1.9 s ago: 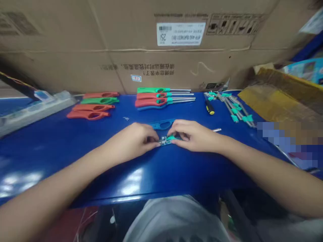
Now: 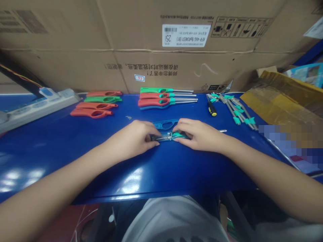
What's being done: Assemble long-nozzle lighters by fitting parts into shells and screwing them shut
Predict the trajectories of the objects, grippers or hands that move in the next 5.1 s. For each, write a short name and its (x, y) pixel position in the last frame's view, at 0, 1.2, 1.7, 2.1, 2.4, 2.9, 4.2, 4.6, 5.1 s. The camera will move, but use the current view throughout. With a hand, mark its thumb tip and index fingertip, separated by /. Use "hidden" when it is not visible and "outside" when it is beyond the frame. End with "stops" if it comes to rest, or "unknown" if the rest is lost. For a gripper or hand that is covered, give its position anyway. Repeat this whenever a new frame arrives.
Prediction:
blue lighter shell cover: (164, 124) (164, 124) (164, 124) (164, 124) (164, 124) (164, 124) (172, 120) (173, 127) (173, 135)
left hand: (157, 142)/(163, 138) (165, 139)/(165, 139) (165, 139)/(165, 139) (170, 146)/(175, 139) (168, 144)/(176, 139) (168, 144)/(176, 139) (161, 127)/(167, 118) (166, 135)/(169, 125) (167, 143)/(170, 134)
right hand: (176, 139)/(173, 134) (182, 138)/(180, 138) (185, 136)/(183, 138) (183, 135)/(181, 138) (190, 132)/(187, 136) (189, 133)/(190, 137) (181, 120)/(184, 119) (183, 127)/(179, 122) (181, 140)/(177, 131)

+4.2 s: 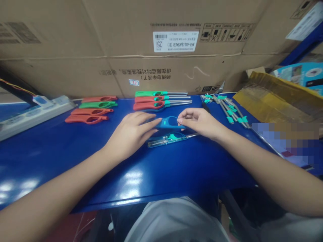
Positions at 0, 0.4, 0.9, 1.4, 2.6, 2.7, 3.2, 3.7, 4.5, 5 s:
blue lighter body with metal nozzle: (171, 139) (171, 139) (170, 140) (170, 140) (169, 134) (170, 132) (170, 132) (166, 138) (167, 134) (167, 131)
blue lighter shell cover: (166, 123) (167, 130) (167, 138) (168, 138) (167, 133) (168, 131) (168, 131) (164, 137) (165, 133) (166, 131)
left hand: (156, 130)/(162, 121) (161, 137)/(164, 127) (162, 146)/(165, 137) (162, 147)/(164, 136) (161, 139)/(161, 133) (160, 136)/(160, 131) (161, 138)/(162, 125) (163, 144)/(162, 136) (161, 141)/(163, 133) (160, 138)/(162, 130)
right hand: (175, 122)/(178, 121) (177, 129)/(174, 124) (176, 142)/(172, 134) (177, 143)/(173, 134) (176, 137)/(175, 134) (177, 135)/(177, 131) (179, 124)/(187, 133) (174, 140)/(166, 136) (174, 136)/(171, 132) (177, 131)/(178, 131)

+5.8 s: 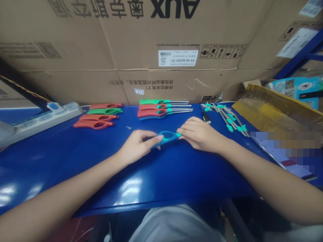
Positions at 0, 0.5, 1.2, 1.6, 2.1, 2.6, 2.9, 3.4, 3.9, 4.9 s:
blue lighter body with metal nozzle: (166, 138) (165, 141) (171, 143) (173, 143) (170, 148) (177, 146) (181, 147) stops
blue lighter shell cover: (164, 138) (163, 140) (168, 143) (171, 143) (168, 148) (175, 146) (179, 147) stops
black and yellow screwdriver: (206, 117) (206, 117) (215, 107) (220, 101) (146, 127) (154, 119) (186, 115) (190, 117) (187, 120) (185, 122)
small silver screw: hidden hidden hidden hidden (126, 131) (134, 128) (162, 131) (169, 139) (167, 143) (166, 146)
left hand: (164, 136)/(161, 149) (164, 142)/(162, 147) (162, 149)/(167, 134) (157, 151)/(164, 141) (166, 156)/(171, 146) (169, 155)/(172, 143) (171, 158)/(175, 146) (170, 146)/(170, 137) (168, 147)/(170, 146) (168, 149)/(168, 149)
right hand: (180, 136)/(177, 135) (180, 140)/(177, 139) (195, 124)/(196, 122) (211, 104)/(209, 98) (150, 128)/(146, 127) (164, 114)/(163, 117) (195, 98)/(190, 111) (196, 98)/(191, 111) (190, 103)/(188, 113) (186, 106)/(187, 115)

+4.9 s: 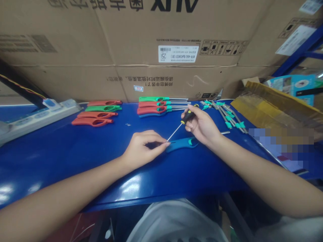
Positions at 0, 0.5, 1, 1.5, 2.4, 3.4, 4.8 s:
black and yellow screwdriver: (187, 118) (188, 124) (184, 126) (189, 117) (186, 121) (180, 119) (175, 117)
small silver screw: (167, 142) (169, 154) (172, 155) (169, 145) stops
left hand: (169, 145)/(169, 145) (170, 155)/(170, 158) (173, 157)/(173, 159) (170, 155)/(174, 137) (169, 153)/(174, 140) (170, 153)/(169, 146) (171, 154)/(170, 147)
right hand: (186, 102)/(187, 111) (188, 122)/(184, 121) (176, 137)/(177, 111) (181, 122)/(188, 101) (177, 131)/(181, 109) (173, 131)/(174, 104) (175, 117)/(166, 97)

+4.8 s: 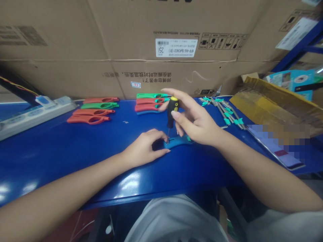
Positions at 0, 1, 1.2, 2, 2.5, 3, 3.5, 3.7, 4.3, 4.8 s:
black and yellow screwdriver: (173, 113) (175, 115) (181, 118) (172, 115) (179, 118) (174, 116) (179, 118) (176, 118) (174, 117) (180, 118)
right hand: (173, 113)/(164, 92) (182, 107)/(165, 97) (172, 120)/(167, 105) (172, 116)/(160, 100) (167, 123)/(165, 105) (177, 110)/(162, 100) (174, 119)/(165, 106) (176, 112)/(164, 105) (181, 111)/(161, 102) (167, 125)/(164, 107)

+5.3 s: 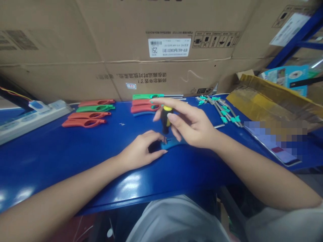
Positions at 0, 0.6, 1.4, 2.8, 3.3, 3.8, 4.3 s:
right hand: (171, 117)/(152, 106) (171, 116)/(155, 105) (165, 120)/(154, 109) (167, 121)/(154, 107) (170, 119)/(151, 111) (168, 119)/(149, 110) (165, 122)/(148, 110)

